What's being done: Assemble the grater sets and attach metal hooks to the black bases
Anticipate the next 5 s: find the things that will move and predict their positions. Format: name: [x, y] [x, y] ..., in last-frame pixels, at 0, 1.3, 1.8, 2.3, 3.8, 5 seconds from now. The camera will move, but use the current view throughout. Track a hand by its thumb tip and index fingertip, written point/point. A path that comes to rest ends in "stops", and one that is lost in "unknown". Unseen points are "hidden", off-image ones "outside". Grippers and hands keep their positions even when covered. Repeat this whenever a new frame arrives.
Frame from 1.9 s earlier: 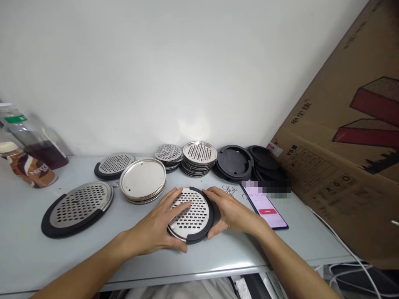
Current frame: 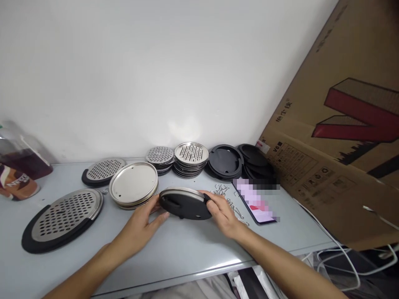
round black plastic base: [185, 205] [176, 228] stops
small metal hook: hidden hidden hidden [213, 192] [179, 198] [174, 201]
left hand: [168, 212]/[169, 197] [159, 205]/[164, 203] [159, 204]/[161, 204] [177, 204]/[181, 203] [174, 204]/[179, 198] [175, 198]/[176, 200]
right hand: [207, 202]/[192, 196] [198, 269]/[179, 201] [216, 189]/[212, 181] [220, 195]/[213, 191] [182, 195]/[181, 195] [179, 204]/[170, 207]

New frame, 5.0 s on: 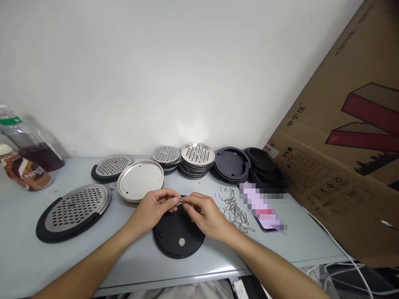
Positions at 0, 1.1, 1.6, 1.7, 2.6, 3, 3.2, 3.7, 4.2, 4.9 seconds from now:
left hand: [182, 199]/[182, 200] [180, 200]/[181, 197] [183, 205]/[182, 199] [182, 204]/[183, 199] [184, 211]/[185, 193] [185, 210]/[186, 198] [184, 209]/[187, 197] stops
right hand: [186, 205]/[176, 206] [184, 203]/[185, 211] [184, 203]/[189, 214] [184, 203]/[190, 215] [183, 206]/[184, 217] [184, 203]/[183, 215] [184, 204]/[183, 217] [186, 205]/[183, 213] [186, 203]/[181, 203] [186, 210]/[183, 210]

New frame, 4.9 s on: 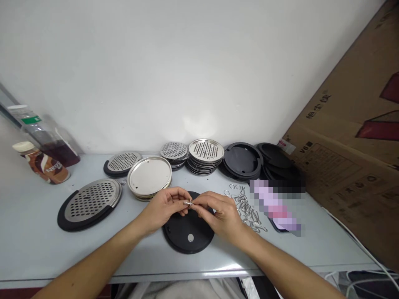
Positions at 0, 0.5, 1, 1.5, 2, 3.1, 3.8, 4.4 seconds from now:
small metal hook: [189, 203] [188, 202] [191, 201] [191, 195] [193, 202] [188, 191] stops
left hand: [192, 202]/[192, 201] [191, 202]/[192, 201] [186, 198]/[187, 197] [188, 192]/[189, 193] [188, 201]/[193, 199] [182, 193]/[189, 192] stops
right hand: [195, 206]/[191, 207] [196, 208]/[189, 206] [201, 203]/[194, 202] [196, 198]/[194, 198] [190, 208]/[188, 186] [197, 193]/[187, 191] stops

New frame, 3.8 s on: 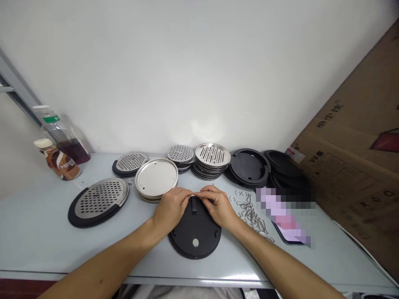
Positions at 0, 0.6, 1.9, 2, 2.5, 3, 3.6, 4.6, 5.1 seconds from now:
right hand: [203, 197]/[192, 195] [202, 199]/[193, 196] [200, 197]/[191, 198] [201, 197]/[192, 198] [200, 197]/[191, 199] [201, 198]/[192, 200] [203, 197]/[196, 201] [206, 198]/[198, 189] [207, 195]/[199, 191]

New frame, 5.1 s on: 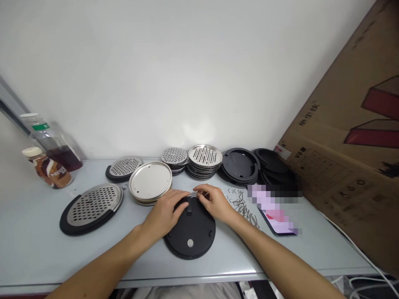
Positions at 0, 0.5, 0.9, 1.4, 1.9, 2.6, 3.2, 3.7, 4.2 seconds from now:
perforated steel grater disc: hidden hidden [187, 217] [122, 142] [125, 160] stops
round black plastic base: [190, 228] [192, 231] [178, 211] [118, 145] [123, 164] [123, 165] [125, 162] stops
small metal hook: [193, 194] [204, 195] [208, 193] hidden hidden hidden hidden hidden hidden
left hand: [186, 202]/[193, 195] [187, 259]/[201, 215] [172, 216]/[172, 203] [111, 132]/[112, 136] [113, 153]/[113, 154] [114, 160]/[110, 158] [139, 169]/[138, 168] [135, 170]/[134, 172] [142, 164]/[142, 160]
right hand: [200, 195]/[193, 191] [206, 190]/[205, 190] [207, 188]/[204, 190] [200, 191]/[196, 194] [199, 193]/[196, 195] [199, 202]/[195, 201] [190, 219]/[189, 192] [199, 241]/[190, 194] [204, 234]/[197, 199]

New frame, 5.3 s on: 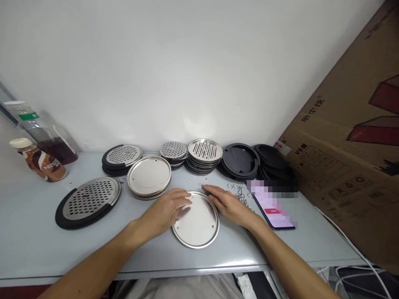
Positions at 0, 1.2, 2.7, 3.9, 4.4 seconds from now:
perforated steel grater disc: [173, 149] [174, 150] [190, 219] [195, 215] [194, 215]
left hand: [182, 204]/[195, 204] [179, 156]/[171, 142] [196, 246]/[195, 206] [188, 225]/[193, 184] [185, 231]/[197, 193]
right hand: [210, 197]/[201, 186] [212, 243]/[200, 189] [216, 249]/[199, 190] [216, 244]/[202, 185] [213, 241]/[200, 187]

